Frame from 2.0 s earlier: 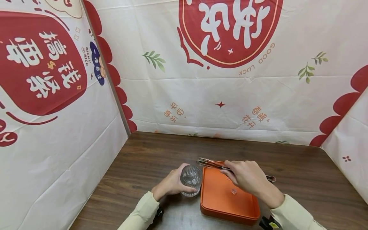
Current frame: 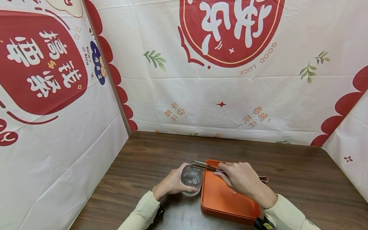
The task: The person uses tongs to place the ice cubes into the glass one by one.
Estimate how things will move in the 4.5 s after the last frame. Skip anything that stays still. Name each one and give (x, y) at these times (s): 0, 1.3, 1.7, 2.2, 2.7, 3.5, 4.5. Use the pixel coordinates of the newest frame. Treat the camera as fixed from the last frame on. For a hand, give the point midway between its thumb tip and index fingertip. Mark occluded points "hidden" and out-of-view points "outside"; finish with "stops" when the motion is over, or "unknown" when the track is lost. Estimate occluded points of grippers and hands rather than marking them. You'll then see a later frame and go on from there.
metal tongs: (229, 172) (229, 172) (233, 173) (242, 174) (253, 177) (265, 184) (269, 191)
clear ice cube: (195, 165) (192, 181) stops
right hand: (224, 175) (225, 174) (228, 173) (237, 175) (245, 177) (257, 185) (260, 193)

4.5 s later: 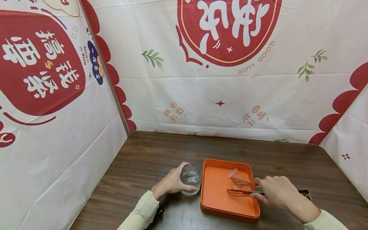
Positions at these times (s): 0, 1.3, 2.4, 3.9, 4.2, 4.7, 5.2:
metal tongs: (267, 190) (268, 190) (265, 186) (257, 181) (256, 179) (251, 176) (247, 174)
clear ice cube: (234, 189) (234, 189) (229, 181) (221, 172) (219, 170) (215, 167) (210, 165)
right hand: (259, 192) (259, 194) (258, 188) (250, 183) (249, 182) (245, 178) (241, 177)

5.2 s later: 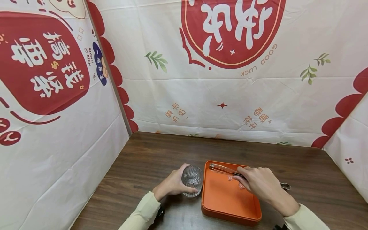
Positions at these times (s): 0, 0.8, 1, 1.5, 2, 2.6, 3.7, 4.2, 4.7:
metal tongs: (249, 176) (240, 173) (236, 172) (232, 173) (230, 174) (232, 174) (247, 176) (261, 176) (265, 181)
clear ice cube: (212, 167) (203, 165) (200, 165) (196, 166) (195, 168) hidden hidden hidden hidden
right hand: (243, 179) (235, 176) (232, 176) (227, 176) (226, 177) (226, 176) (241, 176) (254, 175) (258, 181)

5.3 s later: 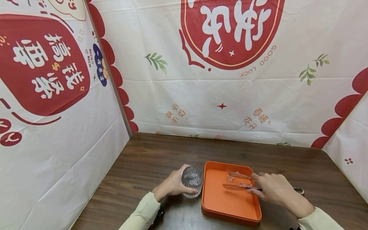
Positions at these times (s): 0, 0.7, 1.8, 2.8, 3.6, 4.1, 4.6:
clear ice cube: (230, 179) (230, 179) (230, 181) (228, 183) (228, 183) (226, 178) (224, 173)

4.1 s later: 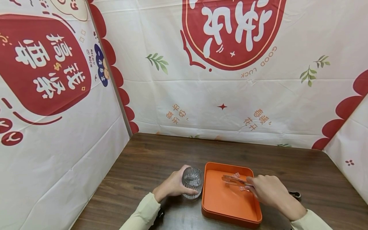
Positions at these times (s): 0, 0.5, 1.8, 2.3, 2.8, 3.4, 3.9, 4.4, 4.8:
metal tongs: (260, 187) (260, 184) (258, 180) (256, 179) (251, 177) (242, 174) (237, 174) (235, 176) (233, 177)
clear ice cube: (227, 179) (224, 174) (221, 168) (218, 167) (213, 165) (205, 164) (201, 165) (199, 167) (197, 168)
right hand: (253, 188) (254, 186) (252, 182) (249, 181) (245, 179) (237, 177) (232, 178) (230, 179) (229, 180)

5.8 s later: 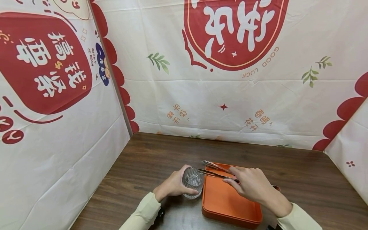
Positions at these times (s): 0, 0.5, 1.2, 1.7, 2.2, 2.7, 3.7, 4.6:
metal tongs: (239, 178) (243, 178) (257, 180) (263, 181) (266, 184) (267, 186) (264, 185) (264, 186)
right hand: (232, 178) (236, 179) (251, 180) (257, 182) (258, 184) stops

